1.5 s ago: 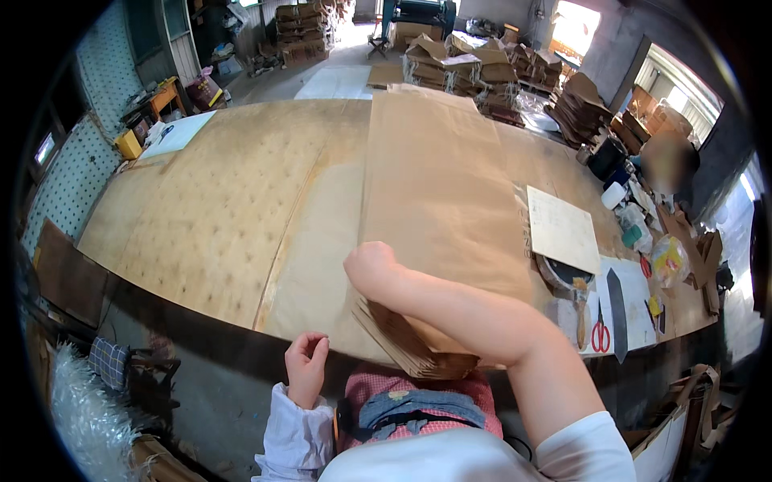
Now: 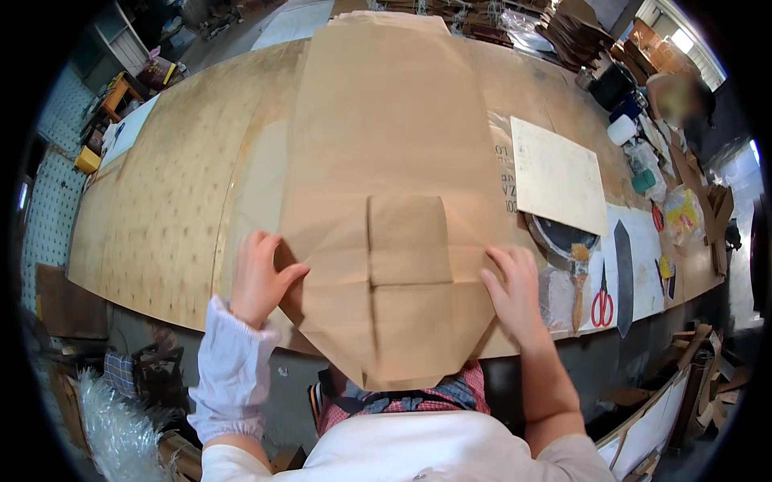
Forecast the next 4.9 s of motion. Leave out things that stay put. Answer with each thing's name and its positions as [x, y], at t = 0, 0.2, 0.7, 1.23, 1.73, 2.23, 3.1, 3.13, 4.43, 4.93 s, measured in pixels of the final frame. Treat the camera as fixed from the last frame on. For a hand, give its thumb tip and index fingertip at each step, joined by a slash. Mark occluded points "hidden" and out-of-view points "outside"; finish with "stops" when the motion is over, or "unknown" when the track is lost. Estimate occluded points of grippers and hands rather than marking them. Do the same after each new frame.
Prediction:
stack of brown paper bags: [388, 193] [399, 379] stops
brown paper bag: [388, 193] [396, 184] [397, 204] [393, 205] [393, 206] [385, 195] [394, 192] [394, 191] [385, 209] [385, 185]
left hand: [301, 270]/[278, 227] [356, 260]/[341, 221] [338, 265]/[322, 248] [319, 279]/[318, 265] [347, 317]/[331, 257] [369, 243]/[350, 214] [374, 220]/[384, 197] [373, 220]/[384, 196] [333, 324]/[343, 295] [332, 341]/[344, 297]
right hand: [486, 272]/[495, 243] [459, 227]/[475, 204] [470, 274]/[475, 256] [464, 279]/[460, 265] [432, 315]/[451, 263] [386, 283]/[379, 253] [370, 269]/[383, 265] [380, 261]/[393, 252] [459, 299]/[460, 291] [571, 311]/[568, 290]

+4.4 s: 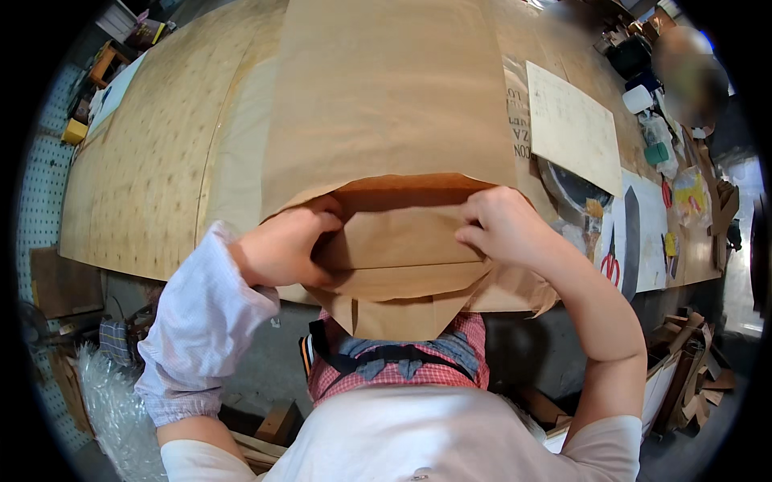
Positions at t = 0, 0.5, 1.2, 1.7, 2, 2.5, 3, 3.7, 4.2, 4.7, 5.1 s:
brown paper bag: [388, 145] [388, 121] [383, 121] [383, 122] [388, 114] [399, 61] [399, 61] [399, 61] [392, 135] [396, 126] [390, 122]
wooden-handled glue brush: [592, 227] [594, 237] [615, 232] [615, 206] [591, 233] [593, 233] [596, 235] [603, 197] [611, 207] [605, 205] [602, 200]
left hand: [326, 267]/[338, 235] [324, 288]/[339, 236] [326, 286]/[325, 251] [315, 296]/[314, 254] [330, 310]/[322, 258] [523, 143]/[551, 129] [511, 148]/[541, 136] [483, 154]/[475, 146] [333, 294]/[343, 280] [348, 283]/[348, 243] [344, 290]/[349, 201]
right hand: [468, 245]/[469, 236] [582, 272]/[581, 249] [606, 230]/[610, 229] [612, 196]/[612, 201] [588, 241]/[593, 224] [590, 244]/[597, 230] [588, 245]/[596, 231] [607, 202]/[609, 198] [610, 205]/[610, 202] [604, 205]/[606, 201] [597, 200]/[599, 195]

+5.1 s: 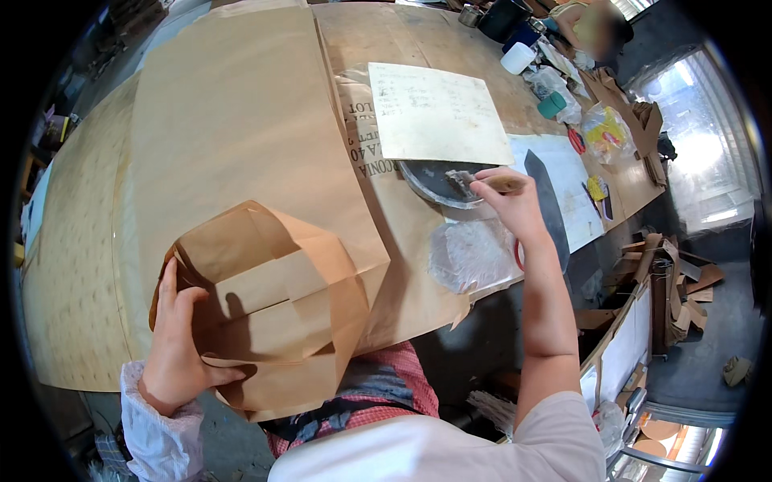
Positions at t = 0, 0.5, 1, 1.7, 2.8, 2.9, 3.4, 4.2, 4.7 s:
brown paper bag: [247, 187] [242, 190] [241, 191] [224, 211] [223, 220] [223, 222] [221, 229] [234, 222] [198, 246]
wooden-handled glue brush: [482, 182] [497, 187] [507, 195] [229, 309] [242, 335] [243, 333] [320, 302] [330, 307] [310, 229]
left hand: [235, 374]/[202, 299] [207, 380]/[186, 318] [205, 381]/[168, 294] [230, 372]/[177, 275] [227, 376]/[209, 347] [228, 375]/[211, 344] [210, 328]/[204, 326] [220, 297]/[210, 295] [226, 347]/[225, 322]
right hand: [474, 186]/[477, 179] [489, 195]/[491, 182] [512, 196]/[509, 186] [208, 306]/[211, 313] [261, 351]/[237, 339] [249, 343]/[226, 332] [330, 297]/[327, 287] [322, 301]/[330, 303] [344, 228]/[313, 222]

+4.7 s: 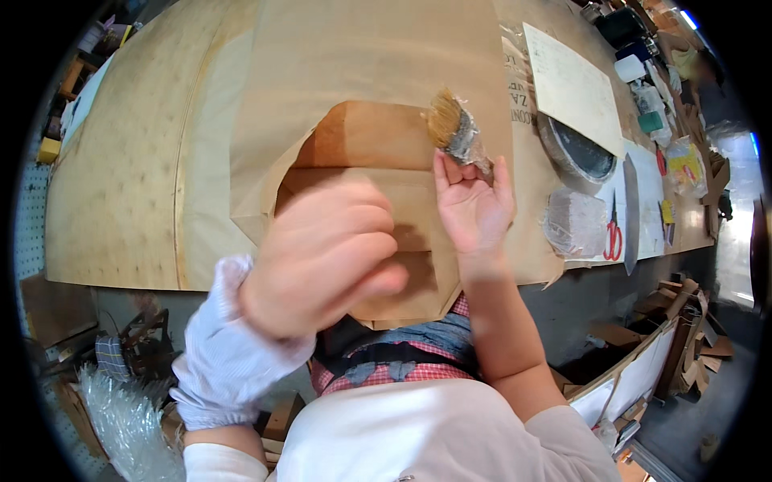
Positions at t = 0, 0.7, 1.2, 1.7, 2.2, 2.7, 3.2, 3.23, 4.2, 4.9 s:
brown paper bag: [374, 108] [374, 118] [376, 126] [378, 128] [375, 133] [380, 146] [389, 149] [390, 148] [376, 111] [367, 98]
wooden-handled glue brush: [468, 145] [446, 126] [465, 284] [462, 318] [368, 299] [417, 338] [430, 322] [425, 325] [457, 95] [364, 101]
left hand: [367, 242]/[372, 209] [331, 213]/[330, 161] [336, 205]/[340, 153] [341, 199]/[345, 149] [335, 197]/[343, 167] [326, 190]/[339, 161] [321, 188]/[337, 162] [320, 188]/[336, 162] [319, 198]/[334, 168] [336, 196]/[323, 177]
right hand: [503, 156]/[477, 139] [484, 125]/[456, 115] [463, 302]/[456, 281] [455, 334]/[448, 312] [381, 312]/[364, 298] [422, 352]/[421, 337] [413, 323]/[422, 315] [411, 327]/[420, 318] [440, 88]/[448, 89] [354, 98]/[366, 98]

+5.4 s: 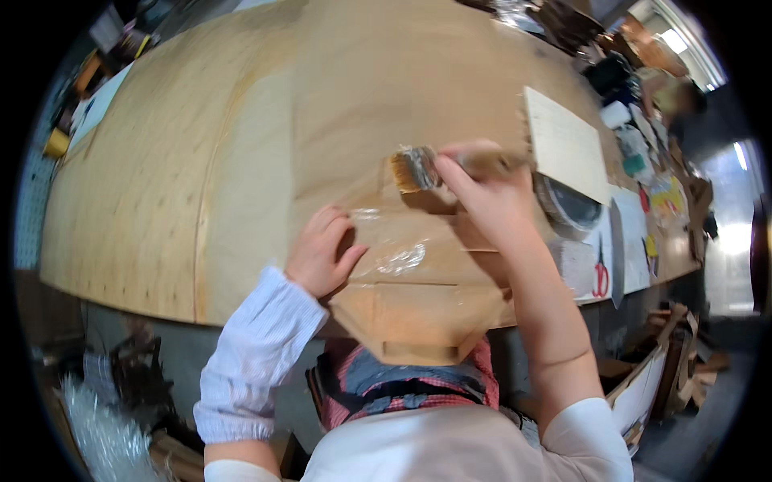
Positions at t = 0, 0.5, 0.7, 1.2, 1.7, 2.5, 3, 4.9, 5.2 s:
brown paper bag: [404, 145] [416, 156] [415, 159] [409, 174] [415, 188] [415, 187] [405, 185] [320, 123] [174, 175]
wooden-handled glue brush: [452, 166] [578, 246] [584, 248] stops
left hand: [361, 249]/[351, 228] [336, 250]/[332, 232] [332, 224]/[333, 195] [336, 246]/[341, 237] [333, 305]/[371, 281] [346, 303]/[344, 294] [369, 237]/[347, 248] [318, 243]/[319, 217] [166, 278]/[164, 253]
right hand: [432, 174]/[434, 158] [576, 272]/[571, 256] [521, 253]/[524, 231] [492, 263]/[481, 246] [504, 310]/[498, 283] [483, 301]/[489, 296] [453, 250]/[474, 255] [497, 277]/[505, 238] [478, 268]/[479, 238]

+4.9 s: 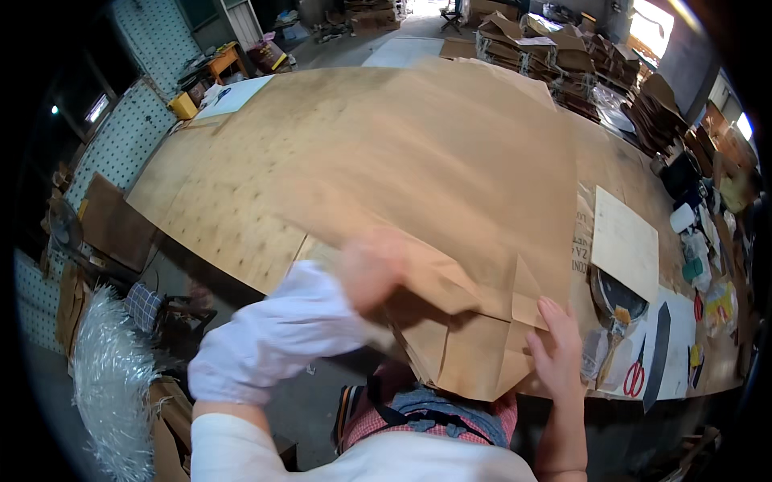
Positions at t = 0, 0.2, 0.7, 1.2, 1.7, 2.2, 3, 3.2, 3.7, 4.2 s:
brown paper bag: [422, 187] [303, 186] [321, 204] stops
brown paper bag: [476, 337] [476, 337] [485, 238] [478, 248] [481, 247] [496, 246] [481, 240] [492, 243] [483, 247] [478, 247]
left hand: [399, 273]/[405, 255] [264, 259]/[271, 240] [416, 281]/[424, 250] [401, 299]/[408, 275] [417, 314]/[425, 270] [448, 274]/[442, 253] [452, 244]/[467, 225] [468, 270]/[476, 262] [393, 314]/[411, 280] [415, 335]/[432, 304]
right hand: [529, 335]/[540, 301] [517, 328]/[523, 303] [519, 300]/[529, 278] [513, 330]/[514, 306] [507, 331]/[518, 299] [526, 298]/[529, 282] [498, 312]/[503, 291] [497, 358]/[512, 327] [540, 349]/[534, 314] [511, 334]/[522, 330]

